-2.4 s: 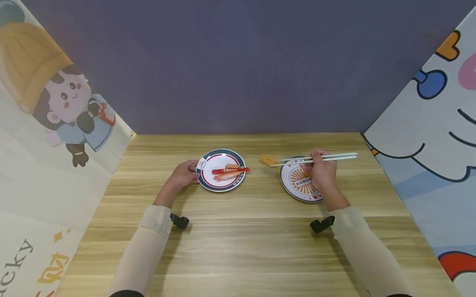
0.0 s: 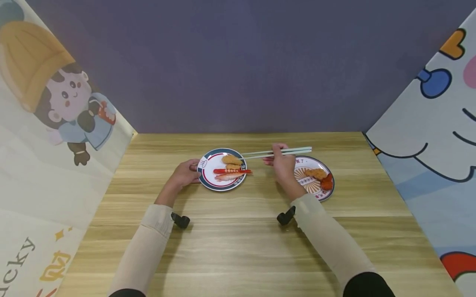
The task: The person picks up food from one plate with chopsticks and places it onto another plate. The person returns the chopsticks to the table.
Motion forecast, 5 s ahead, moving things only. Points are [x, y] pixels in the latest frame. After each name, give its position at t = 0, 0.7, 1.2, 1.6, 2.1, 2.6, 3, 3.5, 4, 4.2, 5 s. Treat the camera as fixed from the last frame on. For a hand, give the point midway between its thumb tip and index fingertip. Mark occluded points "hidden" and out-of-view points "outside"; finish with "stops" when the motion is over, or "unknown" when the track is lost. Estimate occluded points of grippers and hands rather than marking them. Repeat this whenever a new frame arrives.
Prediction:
pale green chopsticks: [275, 153] [306, 152] [332, 155] [344, 160] [347, 164] [346, 164] [350, 164] [353, 163] [350, 162] [348, 161] [323, 153]
golden fried drumstick: [316, 173] [316, 173] [316, 173] [316, 173] [316, 173] [315, 172] [313, 170] [307, 167] [303, 165] [301, 163] [278, 157]
right hand: [275, 146] [304, 144] [328, 147] [340, 153] [343, 158] [342, 158] [349, 155] [354, 154] [354, 153] [352, 153] [326, 143]

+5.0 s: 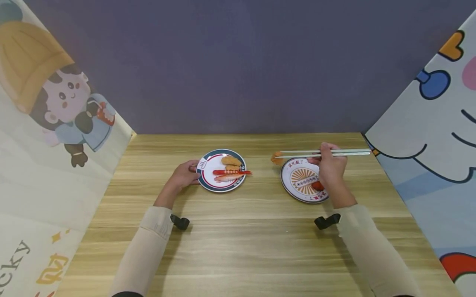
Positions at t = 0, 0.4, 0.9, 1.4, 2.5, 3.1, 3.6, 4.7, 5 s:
pale green chopsticks: [323, 153] [304, 153] [281, 151] [264, 151] [260, 154] [284, 155] [311, 155] [359, 166] [368, 169]
golden fried drumstick: [277, 158] [261, 158] [242, 157] [227, 159] [215, 161] stops
right hand: [326, 144] [306, 143] [283, 141] [265, 142] [261, 147] [284, 147] [310, 147] [359, 159] [368, 162]

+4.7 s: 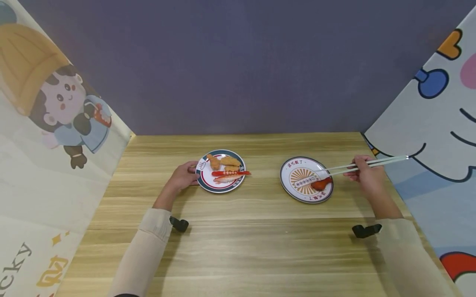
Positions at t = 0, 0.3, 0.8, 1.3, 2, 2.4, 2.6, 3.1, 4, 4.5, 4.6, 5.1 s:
pale green chopsticks: [358, 166] [367, 169] [365, 171] [364, 174] [361, 176] [359, 174] [355, 172] [341, 169] [314, 165] [295, 165] [291, 165] [270, 167]
red-brown glazed drumstick: [321, 184] [321, 184] [319, 184] [318, 185] [312, 183] [310, 178] [307, 177] [296, 173] [271, 170] [253, 170] [250, 170] [231, 170]
right hand: [358, 159] [368, 161] [363, 165] [364, 166] [361, 168] [362, 167] [357, 165] [345, 160] [318, 158] [299, 156] [295, 156] [274, 158]

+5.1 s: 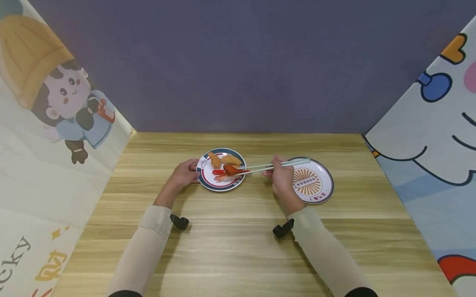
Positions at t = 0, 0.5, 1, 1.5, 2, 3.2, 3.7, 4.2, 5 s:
pale green chopsticks: [271, 167] [254, 169] [246, 169] [245, 170] [253, 169] [272, 186] [268, 202] [267, 244] [264, 238]
red-brown glazed drumstick: [232, 169] [217, 169] [209, 167] stops
right hand: [276, 158] [260, 160] [250, 161] [248, 162] [254, 162] [263, 191] [259, 211] [260, 239] [265, 235]

